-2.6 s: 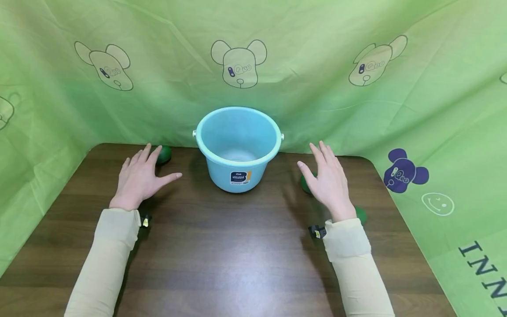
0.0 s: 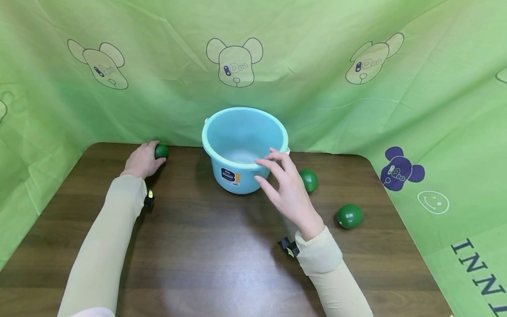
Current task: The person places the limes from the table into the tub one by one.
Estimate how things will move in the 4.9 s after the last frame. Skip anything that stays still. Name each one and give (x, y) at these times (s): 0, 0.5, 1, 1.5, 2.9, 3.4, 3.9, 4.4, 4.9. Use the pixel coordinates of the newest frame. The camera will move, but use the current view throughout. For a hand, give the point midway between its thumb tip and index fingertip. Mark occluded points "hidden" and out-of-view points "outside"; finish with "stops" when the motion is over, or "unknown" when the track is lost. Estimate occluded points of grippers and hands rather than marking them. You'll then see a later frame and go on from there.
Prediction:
light blue plastic tub: (244, 151) (249, 150) (251, 150) (252, 159) (236, 191) (229, 194) stops
green lime: (160, 151) (160, 152) (160, 145) (161, 142) (149, 147) (148, 147) (147, 145) (149, 146) (152, 148)
left hand: (175, 150) (174, 150) (175, 142) (175, 138) (165, 143) (163, 143) (163, 142) (166, 143) (168, 145)
right hand: (270, 170) (268, 174) (266, 178) (268, 179) (255, 228) (244, 237) (250, 229) (265, 208) (267, 203)

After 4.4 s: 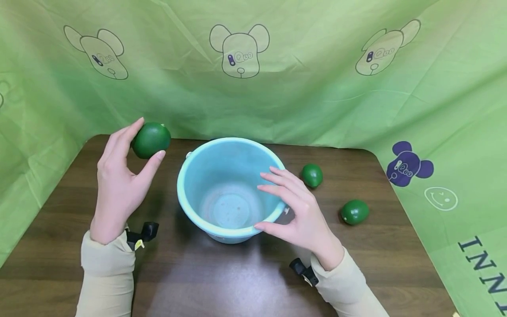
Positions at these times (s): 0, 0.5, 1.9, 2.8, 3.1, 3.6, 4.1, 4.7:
green lime: (151, 141) (152, 141) (185, 144) (200, 156) (206, 162) (212, 169) (216, 176) (220, 187)
left hand: (167, 137) (170, 140) (207, 145) (223, 157) (229, 163) (235, 172) (240, 179) (244, 190)

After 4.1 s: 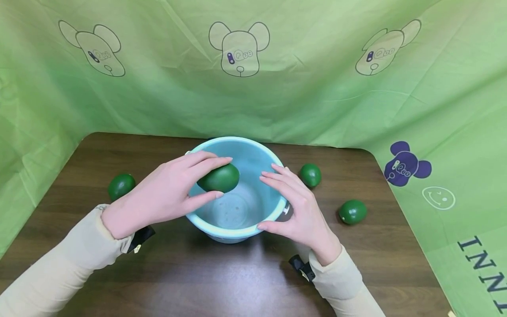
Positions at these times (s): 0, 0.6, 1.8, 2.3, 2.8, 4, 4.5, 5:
green lime: (218, 177) (222, 188) (233, 223) stops
left hand: (239, 179) (243, 190) (239, 184) (230, 177) (216, 169) (183, 157) (166, 147) (154, 145)

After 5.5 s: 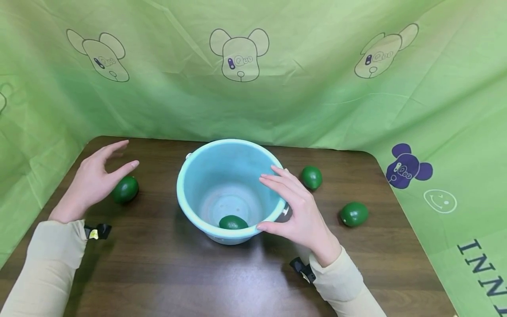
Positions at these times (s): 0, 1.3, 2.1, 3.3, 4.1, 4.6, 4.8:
left hand: (146, 151) (138, 166) (144, 171) (147, 183) (148, 184) (147, 181) (146, 180)

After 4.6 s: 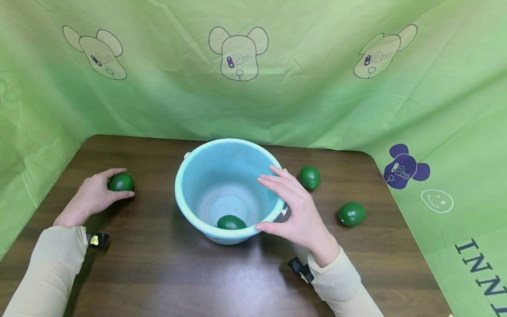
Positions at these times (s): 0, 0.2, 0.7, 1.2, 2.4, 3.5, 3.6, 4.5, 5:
green lime: (121, 184) (122, 183) (122, 178) (123, 172) (132, 165) (136, 165) (137, 164) stops
left hand: (144, 180) (144, 179) (145, 173) (145, 167) (155, 161) (160, 160) (161, 160) stops

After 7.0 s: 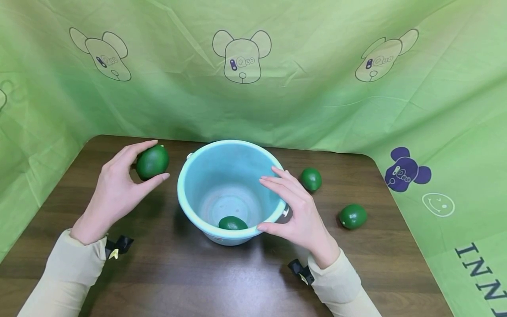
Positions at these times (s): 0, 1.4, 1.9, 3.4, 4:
green lime: (152, 162) (161, 160) (166, 159) (181, 159) (187, 162)
left hand: (176, 160) (185, 159) (189, 159) (203, 159) (212, 163)

